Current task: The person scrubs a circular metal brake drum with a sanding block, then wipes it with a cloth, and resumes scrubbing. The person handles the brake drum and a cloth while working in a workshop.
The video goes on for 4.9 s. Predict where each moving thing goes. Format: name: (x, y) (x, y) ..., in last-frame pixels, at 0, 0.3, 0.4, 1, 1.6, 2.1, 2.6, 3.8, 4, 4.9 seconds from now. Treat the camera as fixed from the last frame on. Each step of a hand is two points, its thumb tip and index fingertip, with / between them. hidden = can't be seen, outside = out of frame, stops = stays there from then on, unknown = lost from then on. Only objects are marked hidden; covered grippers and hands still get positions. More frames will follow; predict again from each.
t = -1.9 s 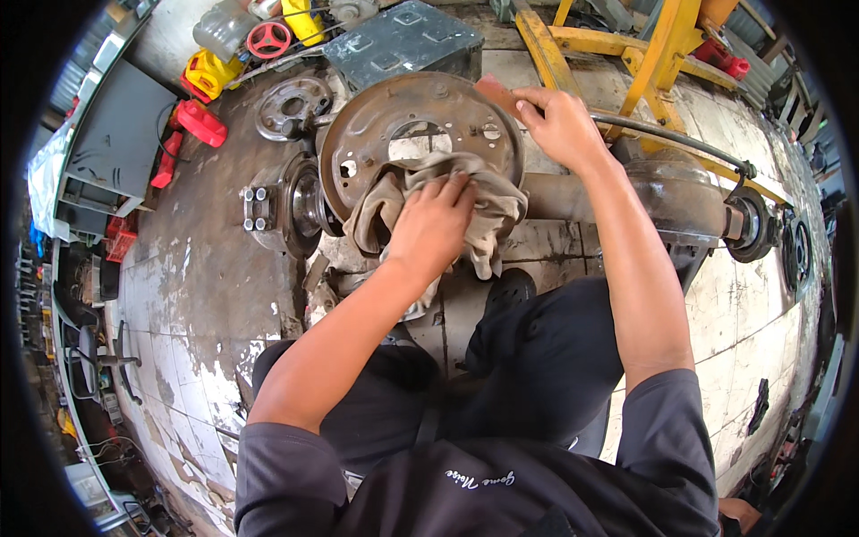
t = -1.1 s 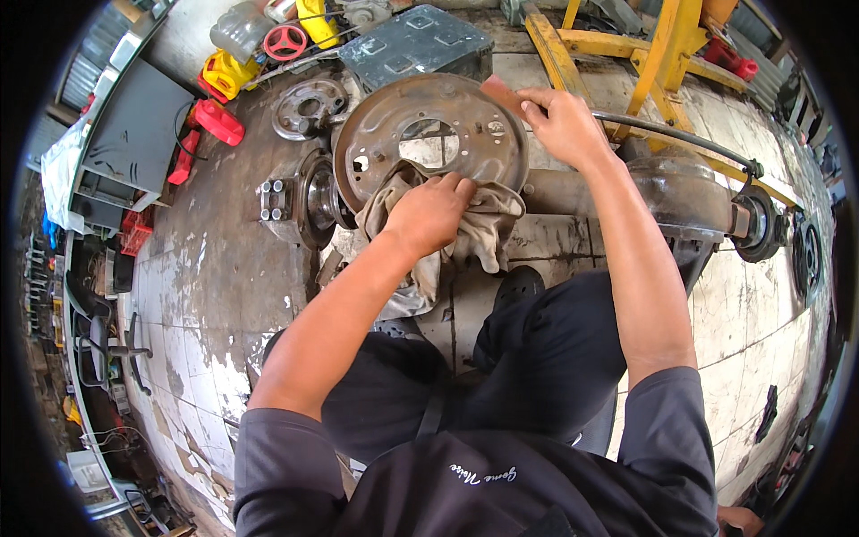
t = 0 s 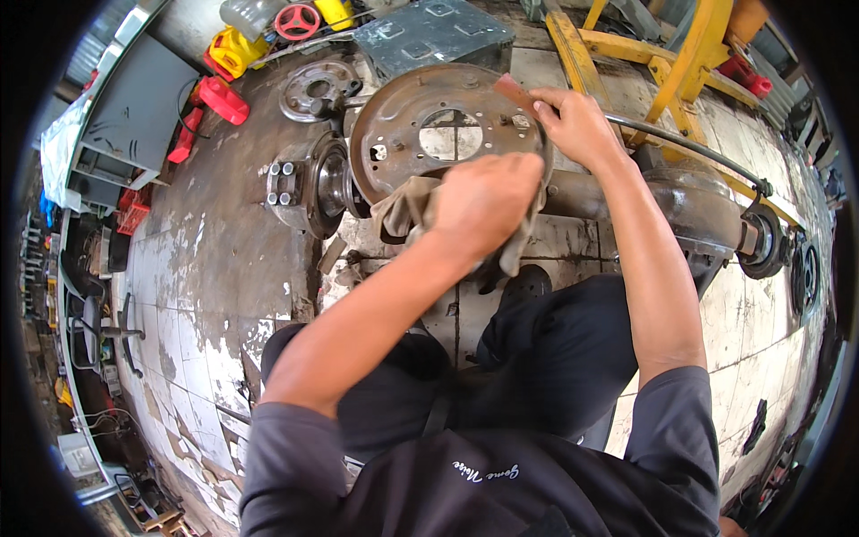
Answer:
dirty beige cloth: (427, 208) (441, 214) (437, 216) (447, 240) (426, 234) (464, 199) (433, 252) (405, 251) (431, 247) (366, 236)
brown sandpaper piece: (513, 93) (517, 91) (515, 96) (482, 143) stops
left hand: (527, 184)/(522, 180) (515, 216)/(515, 199) (508, 223)/(507, 199) (433, 241)/(450, 225) (384, 200)/(399, 193) (447, 130)/(475, 133) (430, 194)/(417, 178) (377, 170)/(375, 162) (434, 194)/(439, 182) (319, 136)/(317, 134)
right hand: (537, 106)/(529, 95) (544, 106)/(536, 94) (540, 115)/(531, 101) (509, 165)/(500, 158) stops

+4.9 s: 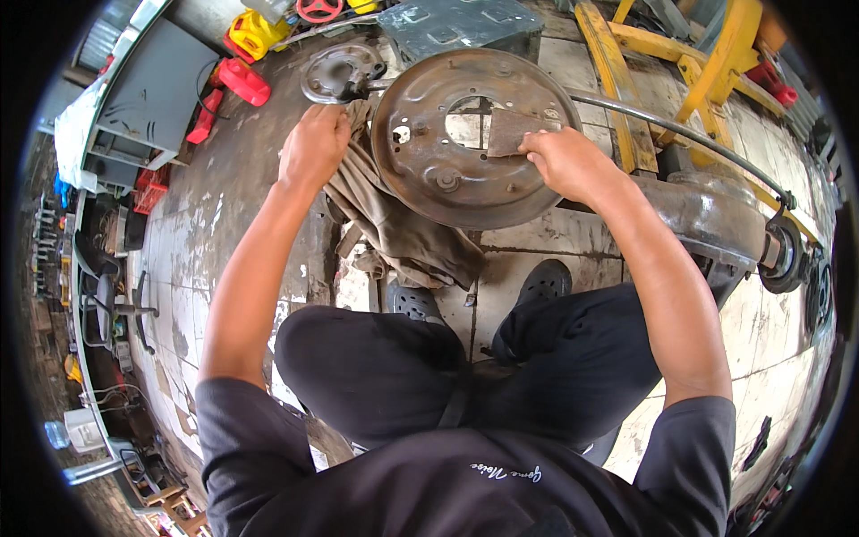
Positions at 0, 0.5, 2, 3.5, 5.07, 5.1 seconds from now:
dirty beige cloth: (389, 222) (429, 201) (414, 239) (401, 235) (366, 248) (366, 248)
brown sandpaper piece: (510, 133) (513, 137) (512, 135) (512, 137) (489, 147) (483, 146)
left hand: (343, 118)/(341, 115) (462, 244)/(477, 225) (384, 139)/(387, 123) (395, 161)/(382, 158) (333, 158)/(322, 142) (339, 139)/(327, 124)
right hand: (536, 156)/(528, 152) (537, 159)/(530, 155) (536, 157)/(531, 157) (536, 159)/(530, 157) (487, 225)/(481, 169) (485, 224)/(478, 167)

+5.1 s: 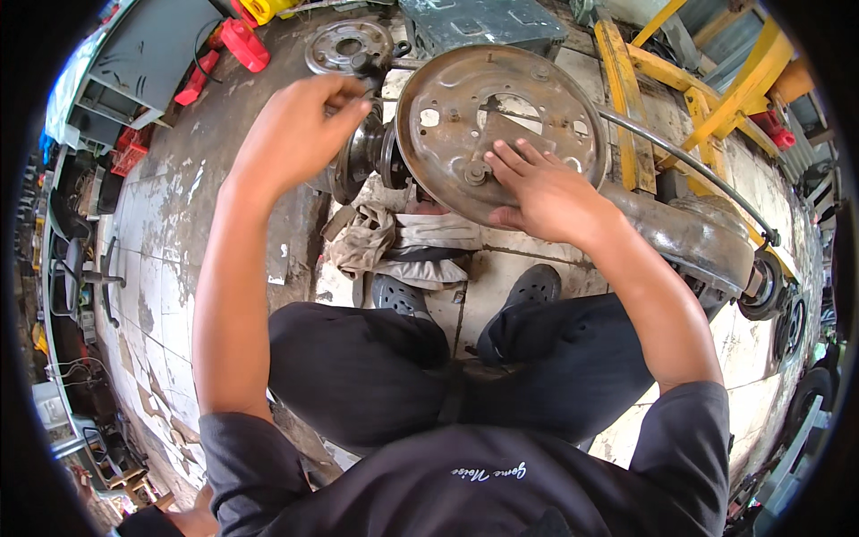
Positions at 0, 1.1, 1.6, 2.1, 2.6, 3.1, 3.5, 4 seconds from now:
brown sandpaper piece: (507, 140) (515, 147) (510, 133) (518, 148) (516, 153) (517, 164) (521, 164) (511, 159)
left hand: (367, 106)/(352, 88) (352, 83)/(337, 88) (352, 81)/(336, 87) (349, 81)/(338, 95) (350, 80)/(337, 96) (349, 79)/(338, 97) (353, 78)/(339, 93) (345, 82)/(333, 100)
right hand: (499, 218)/(498, 160) (507, 218)/(510, 161) (501, 192)/(498, 147) (534, 165)/(539, 161) (512, 155)/(518, 150) (509, 197)/(503, 159) (522, 203)/(507, 168) (517, 191)/(501, 170)

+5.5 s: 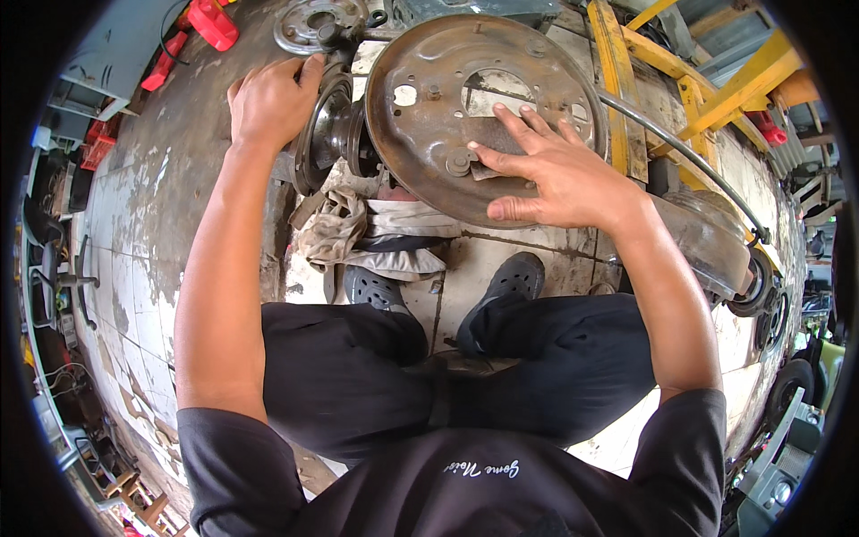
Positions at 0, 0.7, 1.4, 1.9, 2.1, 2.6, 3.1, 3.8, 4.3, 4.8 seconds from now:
brown sandpaper piece: (499, 145) (500, 143) (494, 147) (505, 151) (520, 160) (505, 151) (517, 156) (499, 138) (491, 135) (501, 139)
right hand: (491, 215)/(479, 153) (496, 221)/(487, 152) (497, 218)/(483, 159) (506, 217)/(490, 158) (524, 222)/(509, 163) (504, 215)/(488, 163) (515, 212)/(499, 156) (496, 212)/(479, 145) (490, 220)/(464, 139) (502, 224)/(479, 146)

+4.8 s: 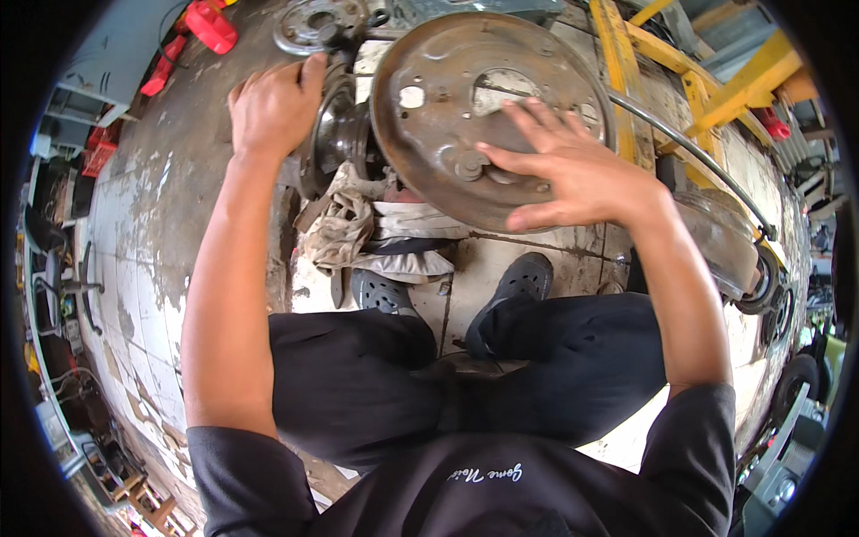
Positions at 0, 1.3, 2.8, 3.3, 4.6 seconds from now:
brown sandpaper piece: (507, 141) (498, 148) (511, 138) (519, 146) (485, 129)
right hand: (510, 229)/(485, 148) (517, 217)/(499, 163) (504, 171)/(504, 138) (523, 191)/(513, 160) (504, 227)/(483, 140)

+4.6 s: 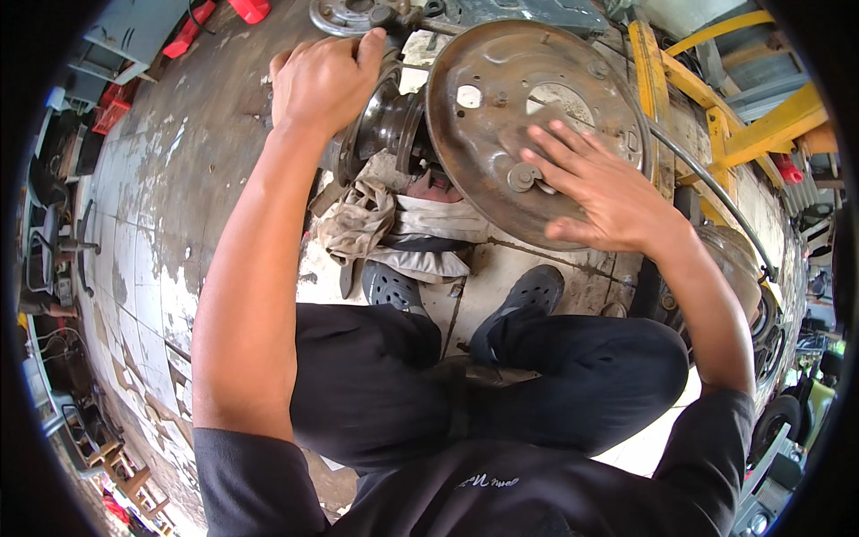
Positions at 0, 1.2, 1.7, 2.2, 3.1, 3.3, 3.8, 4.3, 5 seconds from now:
brown sandpaper piece: (537, 141) (560, 152) (542, 138) (544, 144) (563, 159) (536, 131) (535, 133) (511, 123) (512, 124)
left hand: (384, 36)/(351, 65) (380, 34)/(352, 60) (379, 38)/(348, 60) (374, 42)/(345, 57) (377, 41)/(345, 54) (376, 44)/(344, 54) (375, 45)/(342, 57) (367, 48)/(338, 57) (375, 49)/(346, 52)
right hand: (543, 241)/(530, 151) (544, 239)/(540, 155) (525, 220)/(514, 145) (531, 223)/(517, 150) (554, 244)/(545, 166) (521, 229)/(508, 148) (527, 233)/(517, 154) (522, 235)/(503, 152) (539, 235)/(498, 144)

